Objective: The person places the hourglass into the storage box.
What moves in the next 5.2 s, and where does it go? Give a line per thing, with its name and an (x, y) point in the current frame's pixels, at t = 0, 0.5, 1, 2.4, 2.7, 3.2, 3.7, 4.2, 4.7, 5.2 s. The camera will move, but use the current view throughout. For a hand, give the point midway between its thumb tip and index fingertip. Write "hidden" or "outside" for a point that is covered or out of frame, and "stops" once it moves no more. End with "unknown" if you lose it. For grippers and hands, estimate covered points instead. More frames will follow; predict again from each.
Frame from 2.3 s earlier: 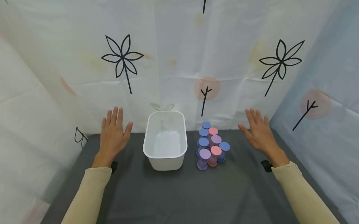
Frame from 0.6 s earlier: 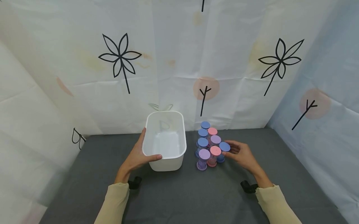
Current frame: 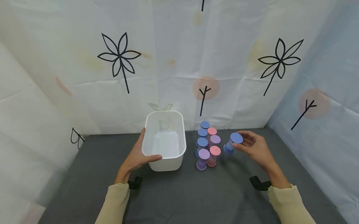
blue hourglass: (233, 143) (225, 131) (198, 120) (160, 125) (161, 125) (160, 126) (160, 128) stops
right hand: (235, 140) (226, 125) (197, 113) (156, 119) (157, 120) (156, 121) (156, 124) (156, 125) (159, 114) (166, 108)

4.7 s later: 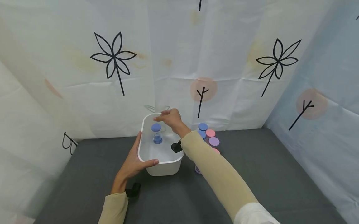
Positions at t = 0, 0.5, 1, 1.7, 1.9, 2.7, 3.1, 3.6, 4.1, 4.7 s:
pink hourglass: (217, 152) (217, 152) (217, 152) (217, 152) (217, 152) (216, 159) (221, 154) (215, 133) (189, 117) (173, 116)
right hand: (156, 116) (163, 110) (198, 122) (221, 149) (219, 152) (213, 154) (220, 150) (213, 127) (185, 109) (168, 109)

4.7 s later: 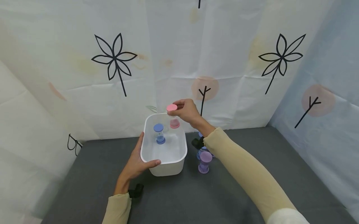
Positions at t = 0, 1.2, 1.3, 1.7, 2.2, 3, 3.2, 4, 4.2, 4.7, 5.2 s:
pink hourglass: (173, 116) (170, 128) (170, 128) (168, 130) stops
right hand: (169, 109) (165, 123) (165, 123) (165, 125) (165, 125) (173, 119) (180, 123) (209, 148) (211, 151) (210, 158) (205, 160)

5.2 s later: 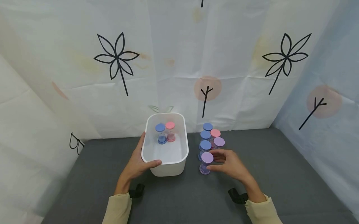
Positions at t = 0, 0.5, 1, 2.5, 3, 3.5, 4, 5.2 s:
purple hourglass: (206, 163) (205, 162) (205, 164) (165, 134) (165, 137) (164, 138) (160, 142) (160, 142)
right hand: (207, 161) (203, 160) (204, 160) (162, 129) (161, 133) (160, 135) (156, 138) (169, 127)

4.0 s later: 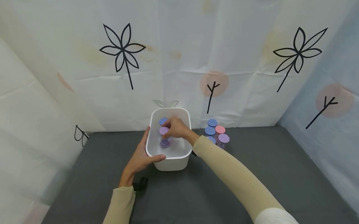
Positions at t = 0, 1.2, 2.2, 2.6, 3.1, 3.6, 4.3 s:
blue hourglass: (211, 141) (211, 141) (211, 141) (211, 141) (211, 141) (210, 150) (209, 151)
right hand: (160, 133) (174, 123) (209, 137) (210, 138) (211, 139) (209, 140) (207, 143)

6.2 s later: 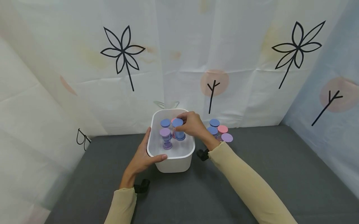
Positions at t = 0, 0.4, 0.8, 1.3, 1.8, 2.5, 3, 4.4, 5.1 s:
purple hourglass: (227, 139) (227, 139) (227, 139) (227, 139) (227, 139) (227, 139) (227, 139) (220, 129) (182, 136)
right hand: (174, 124) (173, 127) (173, 129) (174, 129) (179, 123) (224, 127) (228, 133) (230, 125) (188, 132)

